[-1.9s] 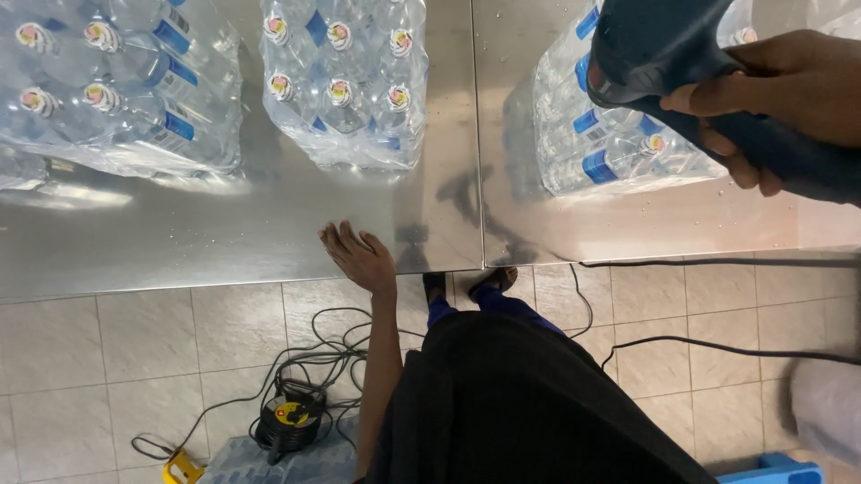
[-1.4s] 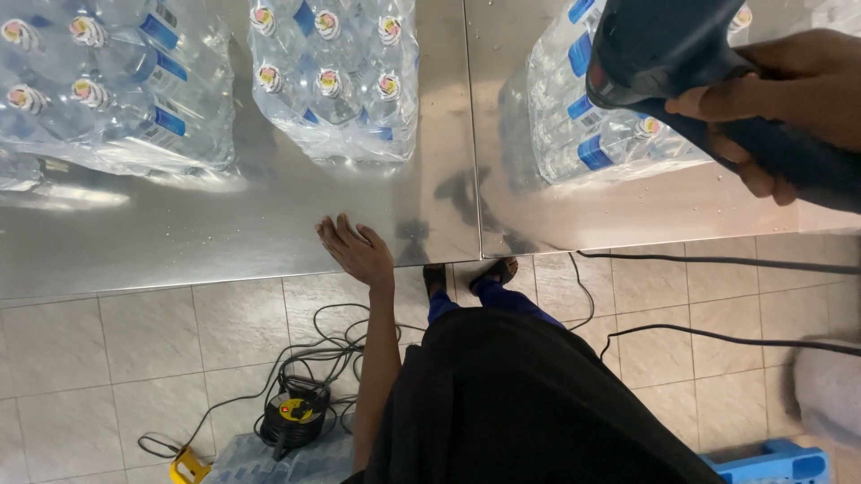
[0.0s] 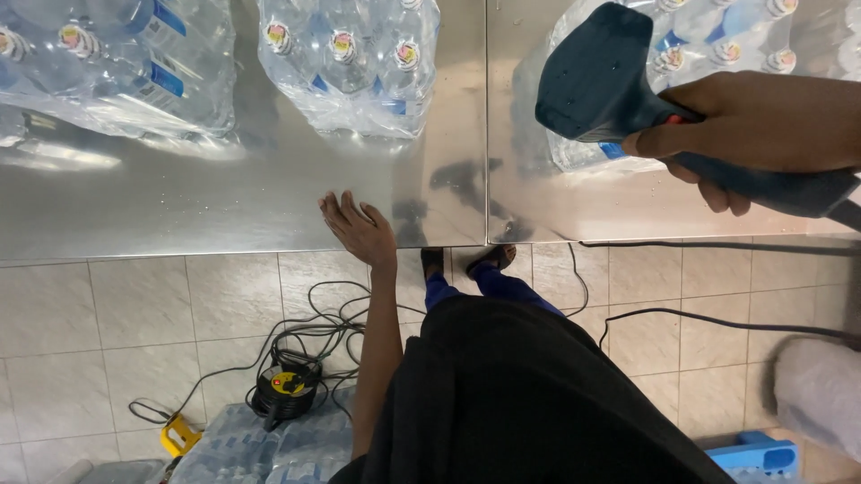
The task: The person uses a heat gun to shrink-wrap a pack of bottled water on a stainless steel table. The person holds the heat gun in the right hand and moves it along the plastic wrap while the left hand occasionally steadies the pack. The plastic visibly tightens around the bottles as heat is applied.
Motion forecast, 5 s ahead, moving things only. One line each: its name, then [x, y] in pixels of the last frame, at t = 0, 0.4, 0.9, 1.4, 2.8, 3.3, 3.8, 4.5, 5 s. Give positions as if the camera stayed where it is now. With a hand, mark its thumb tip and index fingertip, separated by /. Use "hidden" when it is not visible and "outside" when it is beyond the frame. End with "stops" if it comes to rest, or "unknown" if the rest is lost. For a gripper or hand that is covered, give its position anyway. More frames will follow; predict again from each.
blue Bosch heat gun: [632, 101] [594, 123] [564, 141] [619, 149] hidden hidden outside outside outside
right hand: [626, 146]/[686, 169] [596, 162]/[651, 181] [566, 174]/[610, 186] [643, 195]/[681, 207] unknown

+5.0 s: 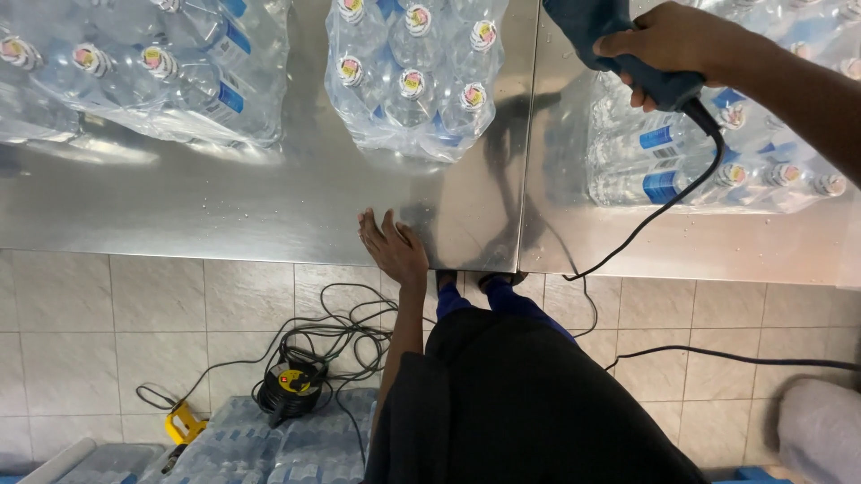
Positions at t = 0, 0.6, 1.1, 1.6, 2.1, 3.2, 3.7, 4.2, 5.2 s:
blue Bosch heat gun: [605, 34] [620, 88] [619, 116] [581, 156] [567, 202] outside outside outside outside
left hand: [392, 224]/[389, 211] [391, 224]/[389, 212] [392, 226]/[390, 212] [396, 224]/[390, 212] [396, 225]/[392, 213] [618, 281]/[619, 268] outside outside outside
right hand: [603, 49]/[624, 72] [619, 111]/[644, 134] [619, 141]/[653, 169] [587, 189]/[611, 194] [574, 236]/[597, 238] outside unknown

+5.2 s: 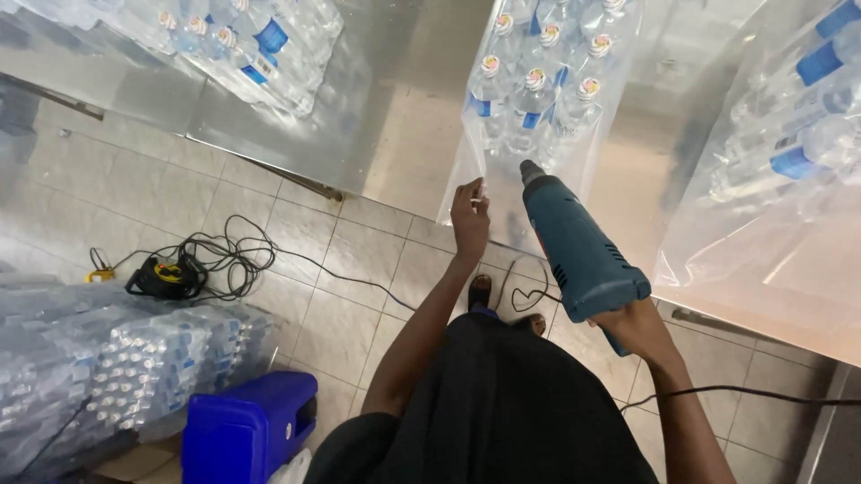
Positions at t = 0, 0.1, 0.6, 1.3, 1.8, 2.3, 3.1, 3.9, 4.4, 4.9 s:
blue Bosch heat gun: [581, 249] [578, 247] [564, 233] [583, 250] [611, 251] [691, 259] [574, 209] [551, 204] [565, 230] [575, 219]
clear plastic wrap around bottle pack: [538, 94] [537, 91] [531, 72] [535, 89] [537, 87] [536, 83] [529, 82] [533, 84] [536, 88] [532, 82]
left hand: [486, 195]/[483, 178] [493, 197]/[486, 178] [493, 176]/[492, 155] [505, 182]/[499, 143] [518, 173]/[503, 133] [544, 171]/[546, 143] [480, 167]/[484, 169] [462, 135]/[463, 133] [449, 159]/[442, 158] [488, 191]/[482, 185]
right hand: [574, 313]/[589, 289] [572, 310]/[587, 291] [551, 288]/[563, 278] [571, 302]/[576, 304] [600, 306]/[601, 298] [642, 319]/[648, 321] [553, 261]/[559, 271] [522, 255]/[526, 269] [537, 281]/[540, 289] [552, 266]/[564, 285]

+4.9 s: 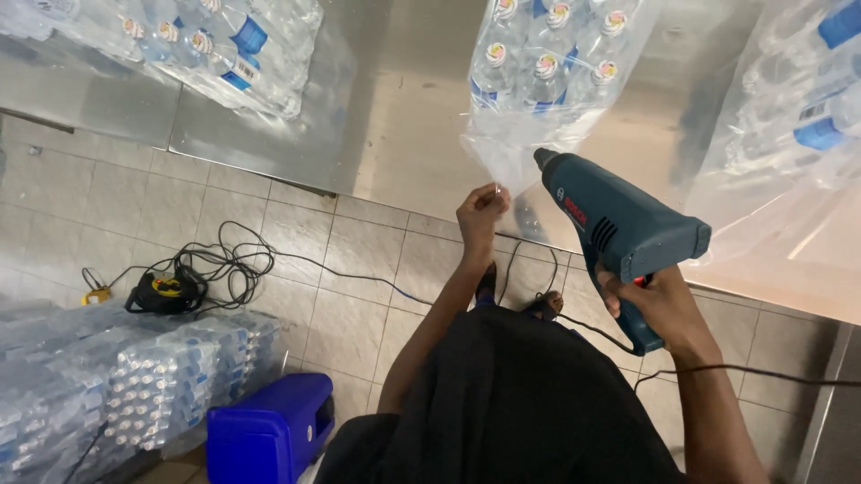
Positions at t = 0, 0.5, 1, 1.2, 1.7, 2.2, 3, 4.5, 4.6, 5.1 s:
blue Bosch heat gun: [619, 226] [651, 230] [648, 238] [649, 243] [636, 260] [670, 245] [696, 254] [491, 169] [492, 171] [486, 189]
clear plastic wrap around bottle pack: [545, 74] [545, 54] stops
left hand: [506, 193]/[498, 187] [510, 158]/[504, 149] [513, 143]/[507, 136] [516, 133]/[511, 126] [495, 122]/[509, 110] [423, 233]/[429, 225] [407, 241]/[405, 224] [365, 207]/[353, 181] stops
right hand: [598, 277]/[613, 297] [619, 286]/[621, 274] [623, 292]/[631, 304] [624, 289]/[630, 299] [604, 289]/[609, 293] [612, 290]/[615, 266] [629, 295]/[624, 294] [443, 222]/[452, 185] [443, 225]/[454, 186] [435, 234]/[453, 198]

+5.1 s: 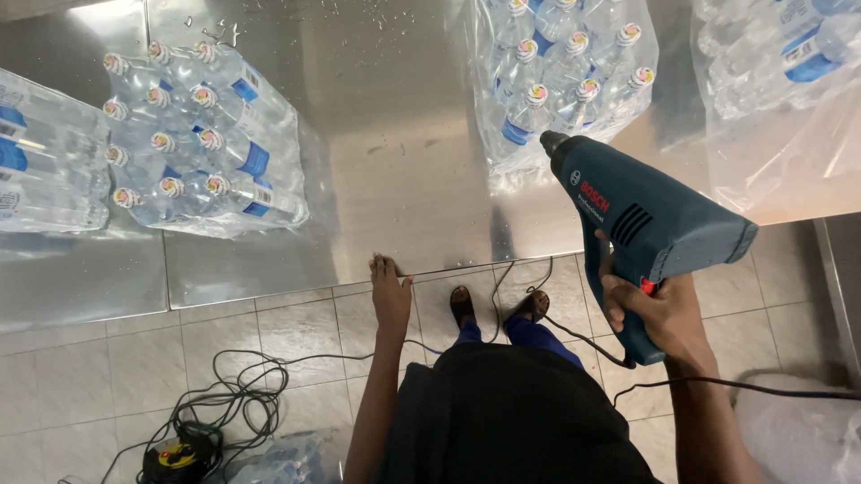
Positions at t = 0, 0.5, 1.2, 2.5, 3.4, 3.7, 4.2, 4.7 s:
blue Bosch heat gun: [642, 218] [623, 233] [567, 241] [514, 246] [524, 246] [540, 253] [571, 246] [583, 245]
right hand: [605, 281]/[597, 238] [588, 292]/[585, 301] [554, 303]/[562, 324] [522, 301]/[530, 282] [532, 301]/[538, 278] [550, 309]/[549, 283] [562, 300]/[574, 268] [576, 298]/[588, 304]

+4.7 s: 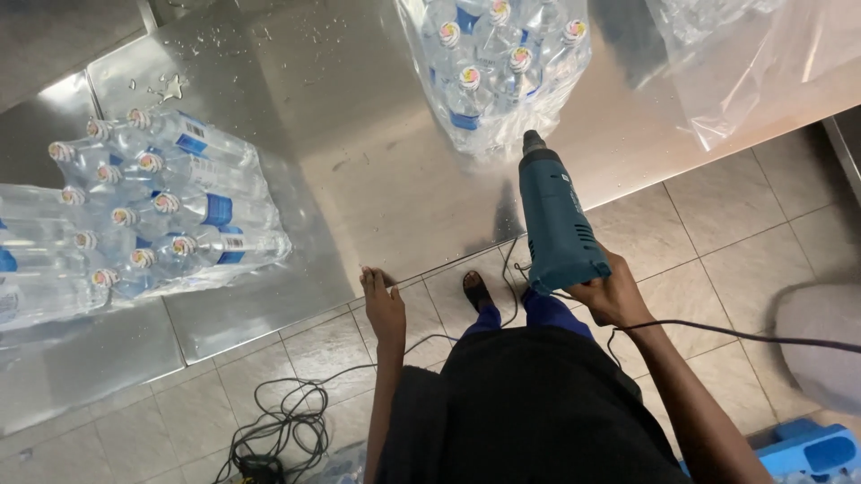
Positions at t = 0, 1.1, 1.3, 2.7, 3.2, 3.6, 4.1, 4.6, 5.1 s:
blue Bosch heat gun: [557, 219] [639, 181] [623, 193] [658, 188] [668, 162] [662, 156] [699, 137] [796, 89] [733, 103]
left hand: [394, 288]/[376, 270] [391, 289]/[373, 269] [391, 289]/[373, 269] [391, 291]/[372, 270] [399, 287]/[374, 271] [413, 279]/[375, 271] [410, 271]/[382, 276] stops
right hand: [561, 275]/[575, 278] [622, 211]/[625, 207] [603, 230]/[605, 219] [607, 238]/[612, 225] [630, 208]/[634, 192] [634, 192]/[634, 178] [682, 184]/[678, 167] [777, 171]/[767, 147] [719, 162]/[711, 143]

